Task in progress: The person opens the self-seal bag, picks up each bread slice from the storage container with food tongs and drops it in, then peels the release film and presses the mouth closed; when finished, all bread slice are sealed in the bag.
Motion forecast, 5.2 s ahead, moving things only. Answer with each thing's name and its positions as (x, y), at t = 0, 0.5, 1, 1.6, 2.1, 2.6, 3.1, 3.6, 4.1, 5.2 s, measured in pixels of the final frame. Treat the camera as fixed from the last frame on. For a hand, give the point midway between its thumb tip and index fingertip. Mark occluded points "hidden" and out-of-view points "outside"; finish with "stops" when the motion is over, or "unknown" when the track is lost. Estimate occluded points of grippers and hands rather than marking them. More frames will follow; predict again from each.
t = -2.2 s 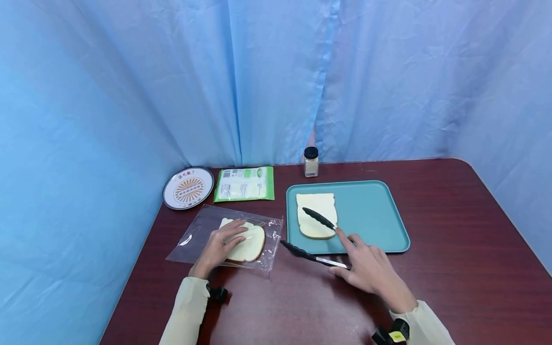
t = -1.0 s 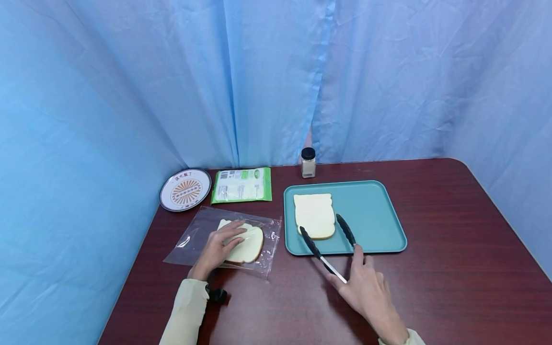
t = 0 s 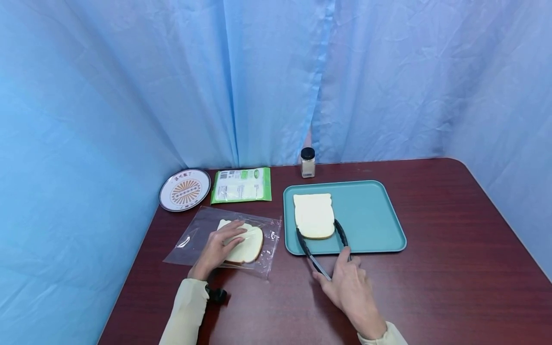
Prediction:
black-tipped metal food tongs: (333, 265) (330, 265) (328, 265) (330, 264) (335, 263) (339, 262) (347, 260) (355, 259) (364, 263) (375, 268)
white bread slice: (314, 216) (314, 216) (314, 215) (314, 215) (314, 214) (312, 212) (312, 212) (314, 213) (316, 218) (316, 234)
right hand: (334, 263) (331, 260) (329, 258) (333, 257) (337, 257) (341, 256) (346, 255) (355, 256) (363, 261) (377, 266)

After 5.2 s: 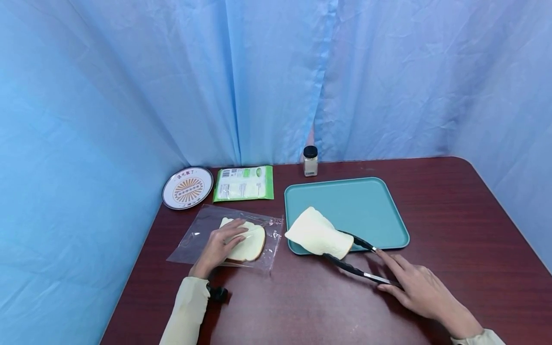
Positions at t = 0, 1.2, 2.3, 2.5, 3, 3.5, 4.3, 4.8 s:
black-tipped metal food tongs: (378, 268) (358, 265) (342, 264) (339, 264) (328, 260) (319, 257) (314, 253) (312, 252)
white bread slice: (318, 234) (294, 244) (282, 247) (277, 247) (268, 247) (260, 247) (255, 244) (253, 243)
right hand: (379, 266) (356, 264) (340, 264) (337, 263) (328, 259) (320, 257) (314, 253) (313, 251)

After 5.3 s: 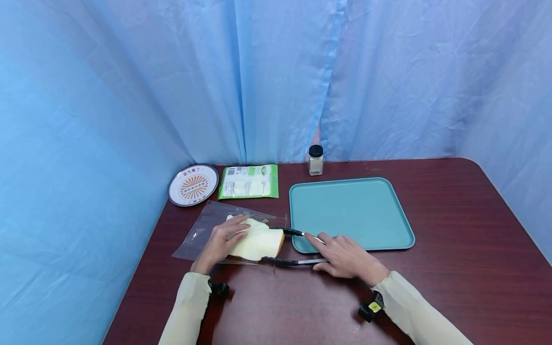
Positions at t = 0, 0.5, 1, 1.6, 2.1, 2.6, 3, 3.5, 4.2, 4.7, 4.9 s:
black-tipped metal food tongs: (311, 249) (306, 248) (301, 246) (295, 244) (291, 243) (287, 242) (285, 242) (286, 242) (292, 243) (307, 245) (315, 245)
white bread slice: (254, 241) (251, 240) (247, 238) (244, 237) (240, 235) (237, 234) (236, 234) (239, 233) stops
right hand: (311, 249) (307, 248) (301, 247) (295, 243) (290, 242) (288, 241) (286, 241) (287, 241) (294, 241) (309, 244) (318, 245)

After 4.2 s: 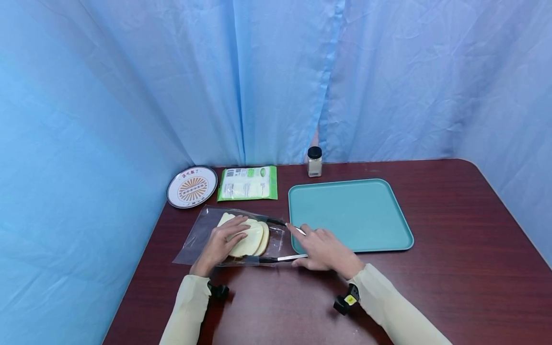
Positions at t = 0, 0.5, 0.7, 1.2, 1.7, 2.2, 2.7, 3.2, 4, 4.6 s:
black-tipped metal food tongs: (292, 244) (307, 247) (315, 247) (346, 241) (377, 233) (405, 227) (433, 230) (443, 234) (461, 240) (460, 240)
right hand: (294, 242) (309, 246) (317, 246) (345, 241) (375, 230) (403, 224) (432, 225) (440, 228) (460, 234) (461, 237)

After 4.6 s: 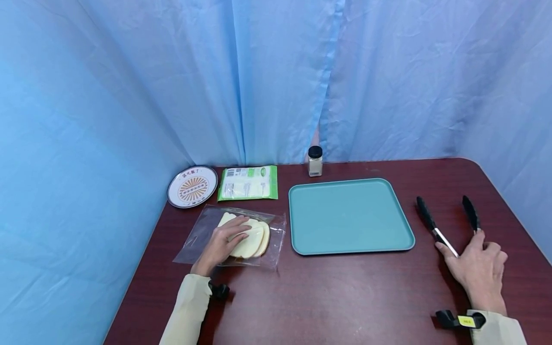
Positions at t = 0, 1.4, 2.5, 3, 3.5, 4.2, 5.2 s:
left hand: (255, 230) (256, 231) (256, 231) (257, 227) (270, 227) stops
right hand: (462, 237) (397, 229) (304, 258) (265, 290) (247, 306) (256, 297) (265, 284)

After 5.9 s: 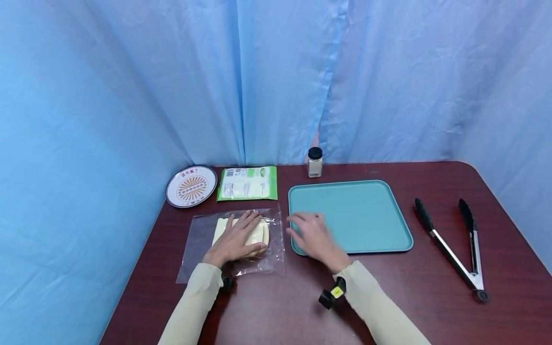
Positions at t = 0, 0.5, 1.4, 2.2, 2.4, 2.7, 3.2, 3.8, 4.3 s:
left hand: (268, 228) (269, 223) (277, 218) (281, 220) stops
right hand: (290, 225) (290, 207) (287, 201) (283, 202) stops

